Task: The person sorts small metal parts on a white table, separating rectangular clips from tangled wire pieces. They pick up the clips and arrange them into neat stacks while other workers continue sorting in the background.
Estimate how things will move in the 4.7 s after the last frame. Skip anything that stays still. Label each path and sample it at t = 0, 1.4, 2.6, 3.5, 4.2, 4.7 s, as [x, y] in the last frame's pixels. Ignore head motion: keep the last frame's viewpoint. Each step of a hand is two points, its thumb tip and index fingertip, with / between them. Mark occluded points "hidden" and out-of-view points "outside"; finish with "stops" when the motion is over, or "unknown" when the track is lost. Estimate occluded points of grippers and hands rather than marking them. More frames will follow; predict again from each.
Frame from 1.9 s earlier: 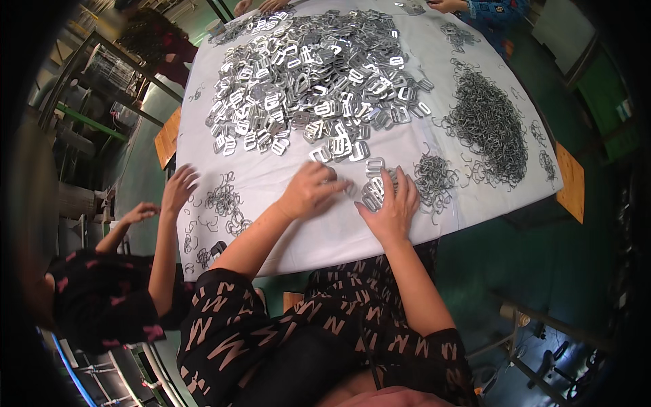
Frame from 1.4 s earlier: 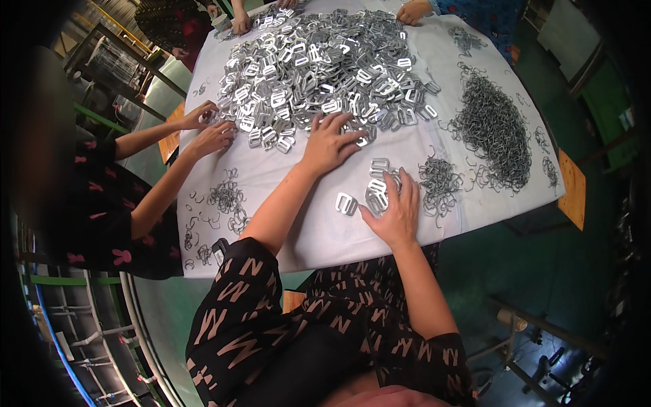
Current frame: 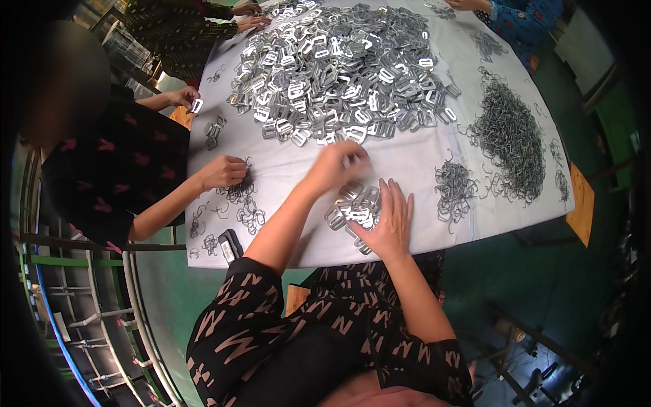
left hand: [364, 169]/[362, 160] [342, 164]/[322, 154] [368, 198]/[370, 170] [405, 149]/[410, 139] [397, 178]/[394, 159] [344, 199]/[339, 175]
right hand: [351, 223]/[384, 182] [358, 218]/[389, 183] [349, 233]/[387, 189] [356, 221]/[403, 185] [361, 219]/[404, 185] [357, 230]/[389, 187]

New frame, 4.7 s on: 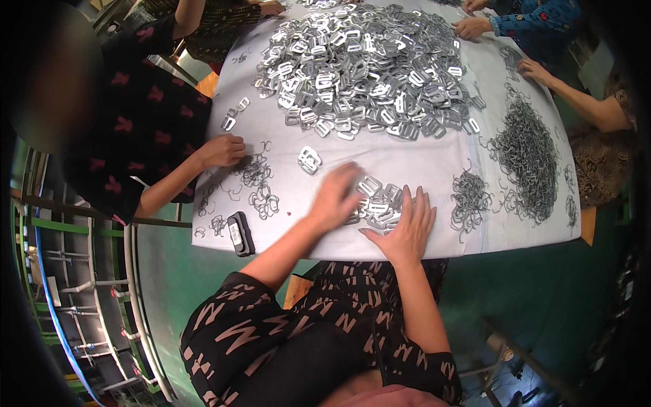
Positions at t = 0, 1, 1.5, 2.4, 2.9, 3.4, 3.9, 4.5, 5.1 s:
small heap of silver buckles: [378, 203] [395, 202] stops
stack of silver buckles: [309, 160] [314, 151] [312, 155] [307, 162] [307, 162] [307, 162] [314, 181] [305, 177] [305, 177]
silver slotted buckle: hidden hidden hidden [357, 129] [359, 153] [353, 172] hidden hidden hidden
left hand: [361, 195]/[358, 170] [332, 156]/[318, 139] [350, 152]/[330, 148] [359, 136]/[353, 130] [363, 163]/[357, 139] [356, 182]/[351, 166] [330, 183]/[325, 174] [381, 181]/[372, 162] [346, 162]/[341, 137]
right hand: [369, 227]/[407, 189] [380, 222]/[417, 189] [373, 228]/[379, 204] [378, 225]/[413, 186] stops

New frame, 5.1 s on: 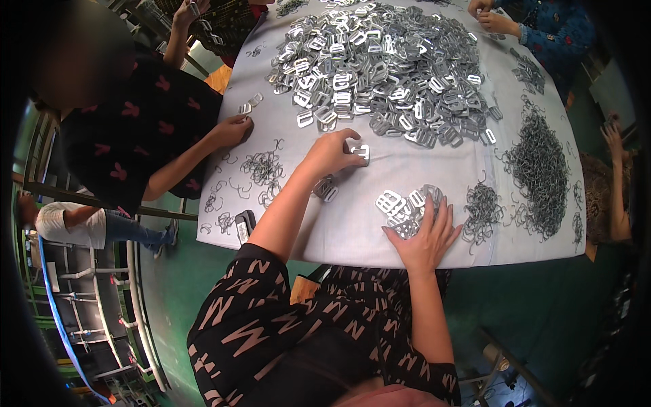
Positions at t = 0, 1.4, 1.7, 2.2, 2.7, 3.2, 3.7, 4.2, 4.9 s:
small heap of silver buckles: [408, 210] [408, 210] [408, 210] [408, 210] [408, 210] [408, 210] [408, 210] [408, 210] [423, 221]
stack of silver buckles: [325, 187] [325, 187] [325, 187] [325, 187] [325, 187] [320, 200] [364, 224] [454, 240] [447, 233]
silver slotted buckle: hidden hidden [386, 115] [372, 136] [379, 158] hidden hidden hidden hidden
left hand: [359, 165]/[355, 140] [402, 145]/[392, 126] [394, 131]/[388, 122] [369, 138]/[371, 131] [373, 166]/[383, 147] [346, 187]/[333, 174] [412, 207]/[413, 193] [223, 31]/[176, 45] [418, 248]/[446, 199]

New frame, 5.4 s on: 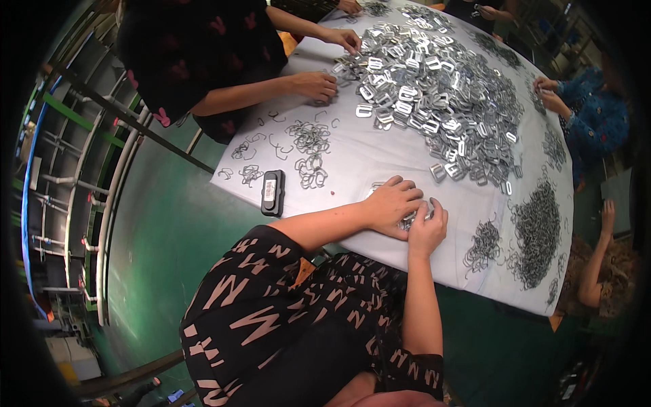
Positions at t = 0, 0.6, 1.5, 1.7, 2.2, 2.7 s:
small heap of silver buckles: [409, 214] [391, 205] [391, 205] [391, 205] [382, 192] [335, 134]
stack of silver buckles: [429, 212] [443, 224] [445, 229] [445, 229] [452, 237] [453, 235]
left hand: [409, 235]/[421, 205] [310, 146]/[307, 127] [332, 156]/[320, 131] [334, 160]/[323, 136] [416, 227]/[428, 214] [344, 129]/[340, 123]
right hand: [424, 203]/[432, 200] [440, 217]/[446, 214] [440, 219]/[447, 217] [441, 219]/[447, 218] [452, 225]/[455, 223] [453, 222]/[456, 222]

